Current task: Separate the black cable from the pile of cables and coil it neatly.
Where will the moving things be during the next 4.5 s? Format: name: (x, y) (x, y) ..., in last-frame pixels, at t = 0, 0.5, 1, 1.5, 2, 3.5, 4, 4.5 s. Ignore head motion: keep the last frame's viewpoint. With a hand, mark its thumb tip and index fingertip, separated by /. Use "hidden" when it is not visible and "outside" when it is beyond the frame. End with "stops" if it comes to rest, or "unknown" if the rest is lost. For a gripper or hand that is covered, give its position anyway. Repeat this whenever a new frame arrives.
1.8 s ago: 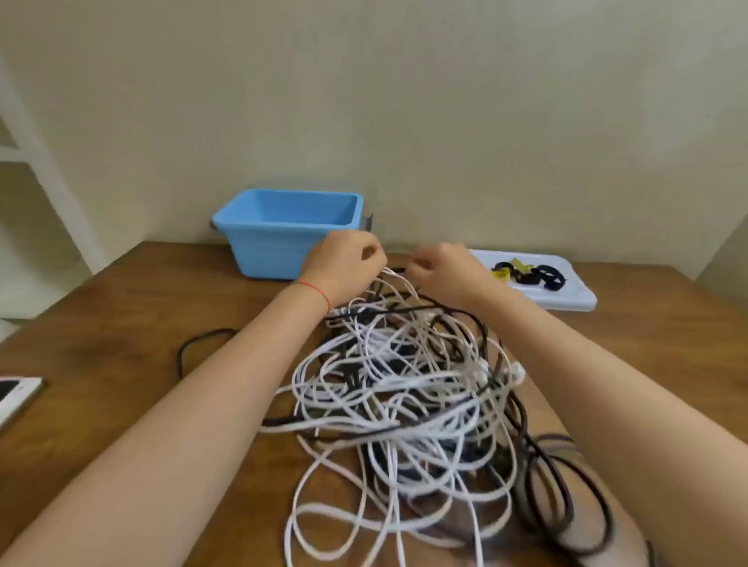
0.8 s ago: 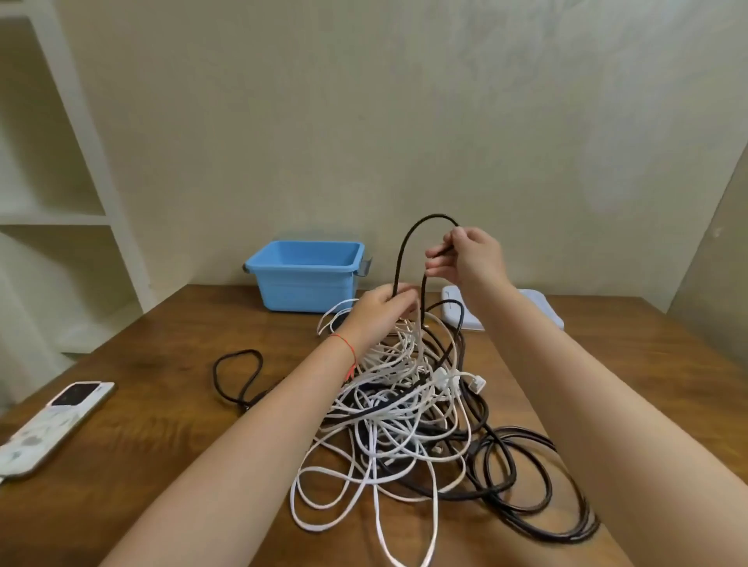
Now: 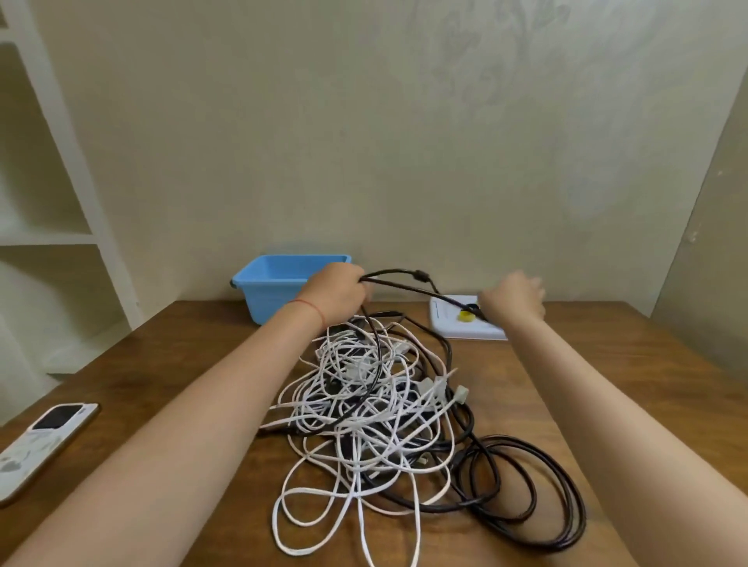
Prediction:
black cable: (397, 281) (416, 298) (418, 274) (408, 246) (361, 293) (376, 294) (391, 300) (396, 307)
left hand: (365, 282)/(359, 298) (422, 323)/(407, 333) (409, 284)/(412, 291) (351, 250)/(365, 263) (347, 249)/(361, 251) (380, 269)/(384, 290) (391, 305)/(374, 319) (363, 279)/(352, 305)
right hand: (498, 297)/(504, 297) (437, 282)/(438, 307) (452, 278)/(447, 293) (414, 298)/(420, 299) (414, 304)/(407, 308) (398, 335)/(400, 340) (412, 346)/(404, 338) (427, 335)/(453, 330)

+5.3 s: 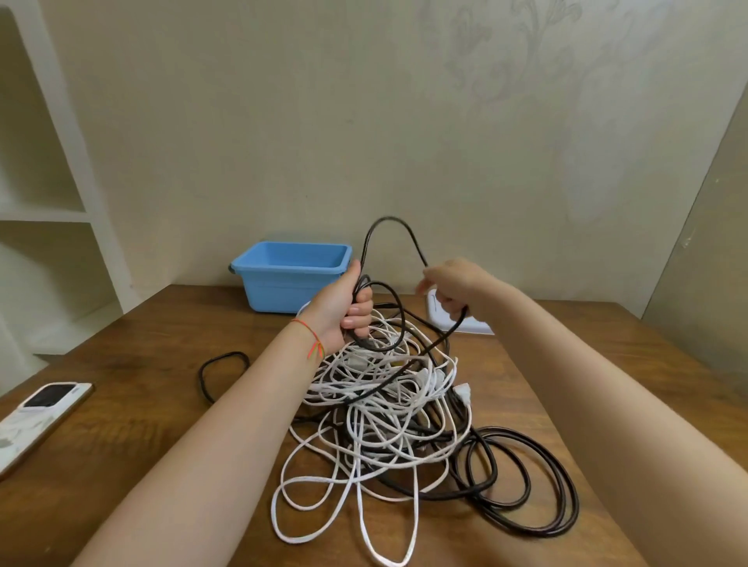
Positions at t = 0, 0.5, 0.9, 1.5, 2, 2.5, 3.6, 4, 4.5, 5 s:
black cable: (392, 295) (404, 305) (397, 319) (410, 333) (332, 270) (368, 277) (358, 245) (368, 277) (382, 284) (372, 308)
tangled pile of white cables: (376, 397) (376, 397) (376, 397) (376, 397) (376, 397) (376, 397) (381, 380) (384, 399) (400, 401) (388, 395)
left hand: (357, 257)/(360, 297) (378, 290)/(369, 305) (378, 276)/(364, 304) (398, 275)/(372, 311) (358, 248)/(388, 278) (391, 285)/(382, 319) (379, 267)/(372, 269) (403, 289)/(409, 307) (419, 304)/(411, 321) (394, 336)/(386, 355)
right hand: (433, 270)/(423, 287) (435, 314)/(429, 285) (396, 285)/(411, 312) (395, 259)/(384, 302) (351, 351)/(341, 360) (391, 311)/(383, 320) (395, 260)/(392, 268) (428, 236)/(416, 246) (420, 297)/(426, 306) (461, 257)/(451, 259)

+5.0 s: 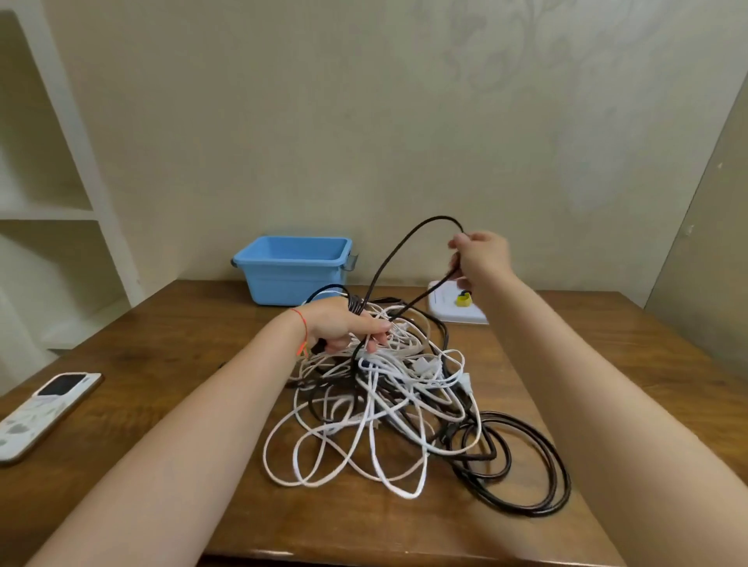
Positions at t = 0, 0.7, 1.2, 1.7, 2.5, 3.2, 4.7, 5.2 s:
black cable: (367, 298) (355, 275) (397, 304) (361, 246) (368, 260) (391, 303) (411, 305) (371, 251)
left hand: (388, 324)/(381, 344) (384, 281)/(379, 304) (370, 307)/(357, 325) (392, 252)/(370, 276) (382, 265)/(360, 284) (363, 302)/(361, 326) (397, 325)/(374, 342) (404, 268)/(384, 282)
right hand: (454, 247)/(445, 249) (386, 298)/(387, 299) (485, 274)/(486, 249) (391, 269)/(395, 272) (429, 269)/(412, 265) (491, 263)/(477, 256) (544, 224)/(556, 245) (409, 272)/(411, 258)

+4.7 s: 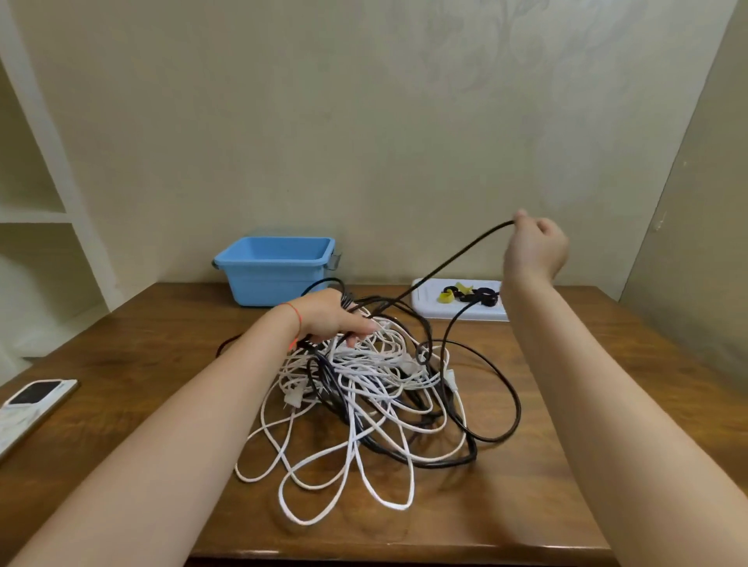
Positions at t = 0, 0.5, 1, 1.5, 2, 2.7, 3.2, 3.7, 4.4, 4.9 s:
black cable: (392, 302) (351, 249) (330, 282) (331, 300) (330, 241) (331, 266) (332, 262) (367, 301) (348, 270) (347, 281)
tangled pile of white cables: (365, 380) (369, 372) (352, 377) (339, 368) (346, 366) (346, 366) (346, 366) (361, 368) (355, 369) (357, 375)
left hand: (379, 322)/(356, 339) (384, 266)/(365, 279) (370, 290)/(355, 311) (324, 330)/(296, 320) (353, 250)/(318, 261) (342, 270)/(317, 289) (328, 260)/(323, 285) (364, 323)/(352, 323) (339, 275)/(337, 294) (340, 284)/(338, 294)
right hand: (519, 220)/(529, 241) (390, 269)/(391, 256) (379, 292)/(369, 283) (430, 243)/(425, 240) (359, 249)/(367, 241) (386, 269)/(380, 262) (384, 291)/(395, 276) (391, 295)/(387, 295) (399, 282)/(387, 292) (366, 289)/(362, 272)

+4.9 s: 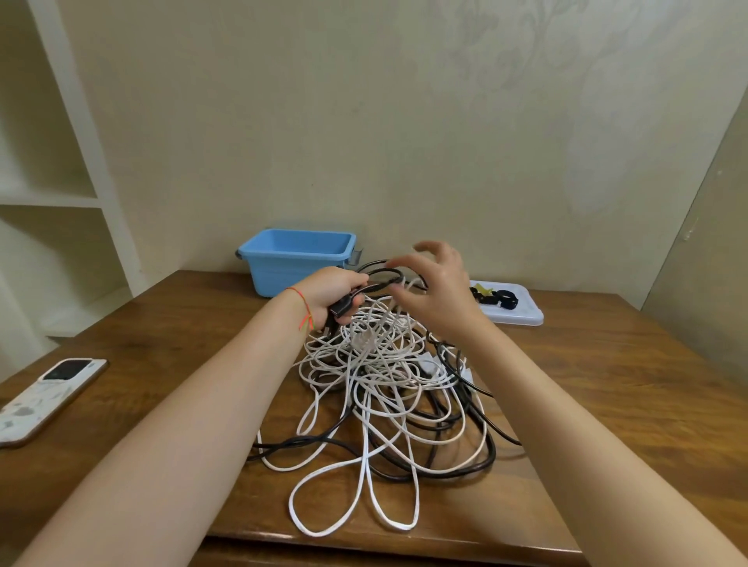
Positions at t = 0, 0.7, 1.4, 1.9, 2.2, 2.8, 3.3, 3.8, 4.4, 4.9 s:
black cable: (374, 276) (379, 278) (357, 263) (361, 242) (368, 245) (409, 287) (364, 269) (375, 259) (404, 288) (404, 286)
left hand: (366, 279)/(365, 289) (368, 273)/(375, 284) (372, 273)/(361, 289) (363, 239)/(372, 257) (363, 239)/(372, 254) (401, 242)/(367, 270) (316, 238)/(320, 265) (391, 255)/(382, 283) (394, 252)/(392, 263) (397, 242)/(399, 264)
right hand: (393, 284)/(390, 267) (403, 265)/(398, 230) (386, 298)/(374, 288) (426, 282)/(409, 264) (428, 278)/(421, 284) (411, 255)/(400, 258) (431, 289)/(433, 291) (380, 291)/(380, 299) (398, 243)/(395, 258) (414, 233)/(418, 265)

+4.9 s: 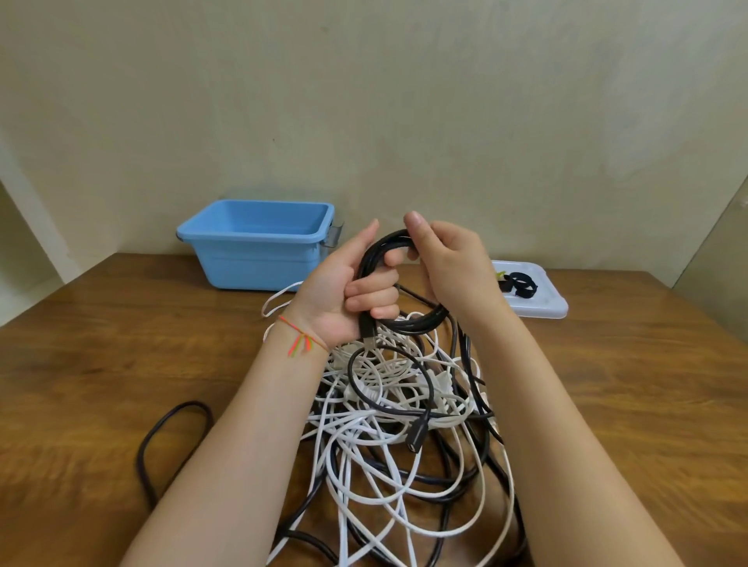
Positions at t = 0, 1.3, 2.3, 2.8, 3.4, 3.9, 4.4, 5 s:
black cable: (397, 292) (334, 237) (367, 272) (337, 278) (390, 305) (326, 252) (342, 255) (332, 240)
left hand: (386, 225)/(390, 262) (356, 235)/(364, 268) (339, 221)/(332, 260) (323, 226)/(328, 248) (391, 238)/(379, 293) (286, 230)/(285, 242) (337, 211)/(353, 239) (357, 233)/(357, 265)
right hand: (411, 211)/(418, 258) (382, 303)/(374, 305) (402, 260)/(420, 279) (372, 296)/(378, 308) (377, 264)/(415, 266) (426, 268)/(413, 265) (373, 290)/(365, 288) (378, 288)/(367, 273)

